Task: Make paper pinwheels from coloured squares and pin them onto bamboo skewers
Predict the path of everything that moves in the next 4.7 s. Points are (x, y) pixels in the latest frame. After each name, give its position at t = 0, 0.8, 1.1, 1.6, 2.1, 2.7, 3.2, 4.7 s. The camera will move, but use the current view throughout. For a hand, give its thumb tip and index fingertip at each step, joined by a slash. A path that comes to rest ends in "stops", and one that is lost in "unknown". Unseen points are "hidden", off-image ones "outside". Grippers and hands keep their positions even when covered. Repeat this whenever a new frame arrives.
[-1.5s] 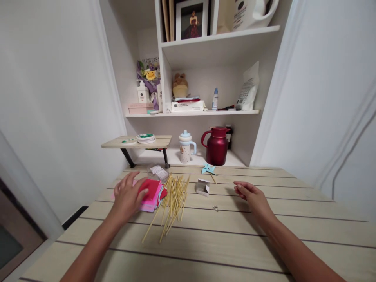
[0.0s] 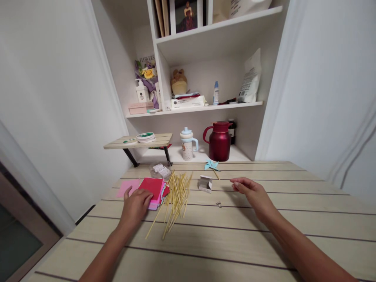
red paper square with diagonal cuts: (152, 187) (151, 185) (151, 190) (151, 190) (152, 190) (152, 187) (153, 188) (223, 175)
left hand: (150, 196)/(154, 197) (151, 195)/(152, 194) (144, 190)/(147, 192) (154, 201)/(156, 197) (151, 196)/(153, 199) (159, 199)/(161, 193) (158, 198)/(158, 191) (212, 199)/(217, 196)
right hand: (233, 183)/(231, 182) (232, 184)/(229, 184) (232, 184)/(229, 184) (232, 184)/(229, 184) (232, 184)/(229, 183) (231, 184)/(228, 184) (231, 184)/(228, 183) (225, 190)/(216, 181)

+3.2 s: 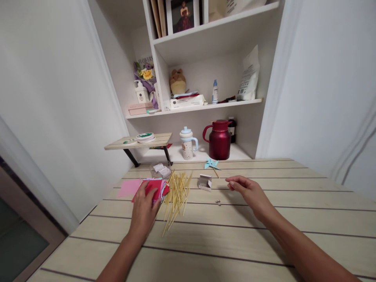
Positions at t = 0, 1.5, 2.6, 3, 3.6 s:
red paper square with diagonal cuts: (153, 187) (211, 175) (216, 180) (212, 187) (194, 183)
left hand: (159, 197)/(158, 190) (210, 197)/(216, 194) (214, 191)/(212, 184) (212, 190)/(215, 190) (190, 181)/(189, 174)
right hand: (230, 182)/(227, 181) (222, 188)/(214, 179) (222, 186)/(220, 189) (217, 190)/(216, 195) (223, 192)/(219, 171)

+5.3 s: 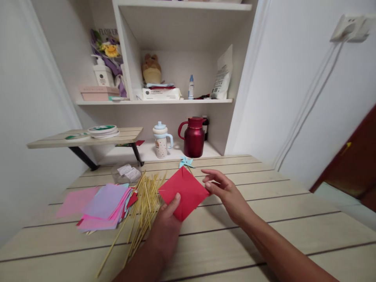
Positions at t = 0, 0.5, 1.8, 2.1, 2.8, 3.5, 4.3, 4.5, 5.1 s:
red paper square with diagonal cuts: (184, 193) (179, 189) (183, 191) (184, 192) (184, 192) (201, 205) (198, 191) (195, 194) (186, 195)
left hand: (180, 190)/(185, 183) (175, 189)/(182, 180) (188, 196)/(193, 199) (189, 199)/(192, 202) (187, 199)/(190, 207) (198, 208)/(202, 216) (192, 200)/(193, 193) (195, 201)/(196, 194) (185, 196)/(190, 203)
right hand: (207, 184)/(203, 174) (195, 204)/(183, 198) (193, 197)/(194, 207) (193, 198)/(194, 207) (202, 187)/(202, 181) (202, 211)/(198, 198) (201, 190)/(197, 187) (198, 194)/(195, 190) (201, 186)/(194, 189)

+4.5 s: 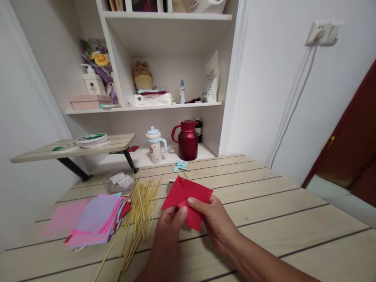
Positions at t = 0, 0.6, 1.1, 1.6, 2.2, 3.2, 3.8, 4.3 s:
red paper square with diagonal cuts: (187, 200) (178, 201) (164, 193) (172, 199) (172, 198) (175, 198) (180, 206) (167, 201)
left hand: (187, 207)/(189, 199) (177, 202)/(183, 209) (160, 193)/(163, 190) (168, 197)/(174, 203) (174, 201)/(177, 210) (178, 203)/(180, 210) (179, 204)/(174, 214) (167, 198)/(169, 202)
right hand: (189, 199)/(187, 195) (193, 191)/(186, 194) (192, 205)/(183, 191) (187, 212)/(181, 209) (185, 206)/(187, 211) (185, 207)/(189, 214) (191, 198)/(193, 175) (191, 204)/(190, 180)

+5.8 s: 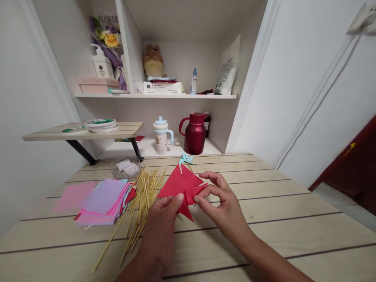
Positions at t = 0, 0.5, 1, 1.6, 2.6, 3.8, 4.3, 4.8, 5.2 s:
red paper square with diagonal cuts: (183, 190) (183, 190) (184, 192) (191, 197) (199, 192) (188, 194) (173, 186) (180, 191) (185, 189)
left hand: (187, 194)/(187, 197) (188, 195)/(186, 199) (187, 195)/(186, 202) (190, 201)/(190, 206) (163, 182)/(166, 177) (184, 193)/(186, 199) (171, 186)/(173, 187) (178, 191)/(183, 200) (184, 193)/(185, 199)
right hand: (197, 196)/(200, 203) (197, 198)/(200, 205) (196, 196)/(198, 182) (194, 201)/(197, 203) (202, 190)/(195, 183) (210, 177)/(203, 175) (198, 198)/(189, 188) (194, 200)/(192, 201) (195, 197)/(196, 202)

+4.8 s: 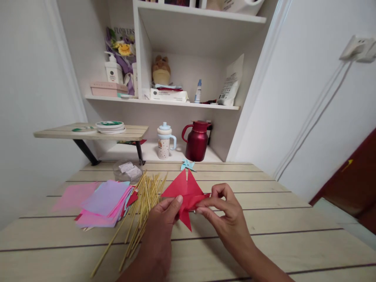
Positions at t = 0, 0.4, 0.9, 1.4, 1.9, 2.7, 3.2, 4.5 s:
red paper square with diagonal cuts: (185, 196) (190, 194) (191, 196) (192, 202) (205, 207) (204, 211) (201, 209) (201, 210)
left hand: (184, 195)/(187, 205) (190, 197)/(190, 204) (193, 200)/(193, 202) (190, 198)/(187, 197) (193, 197)/(200, 202) (205, 209)/(202, 215) (198, 203)/(200, 218) (198, 208)/(195, 221)
right hand: (198, 205)/(196, 206) (200, 203)/(201, 207) (200, 203)/(203, 210) (208, 190)/(209, 174) (205, 197)/(200, 198) (203, 201)/(200, 205) (202, 197)/(199, 204) (201, 204)/(197, 206)

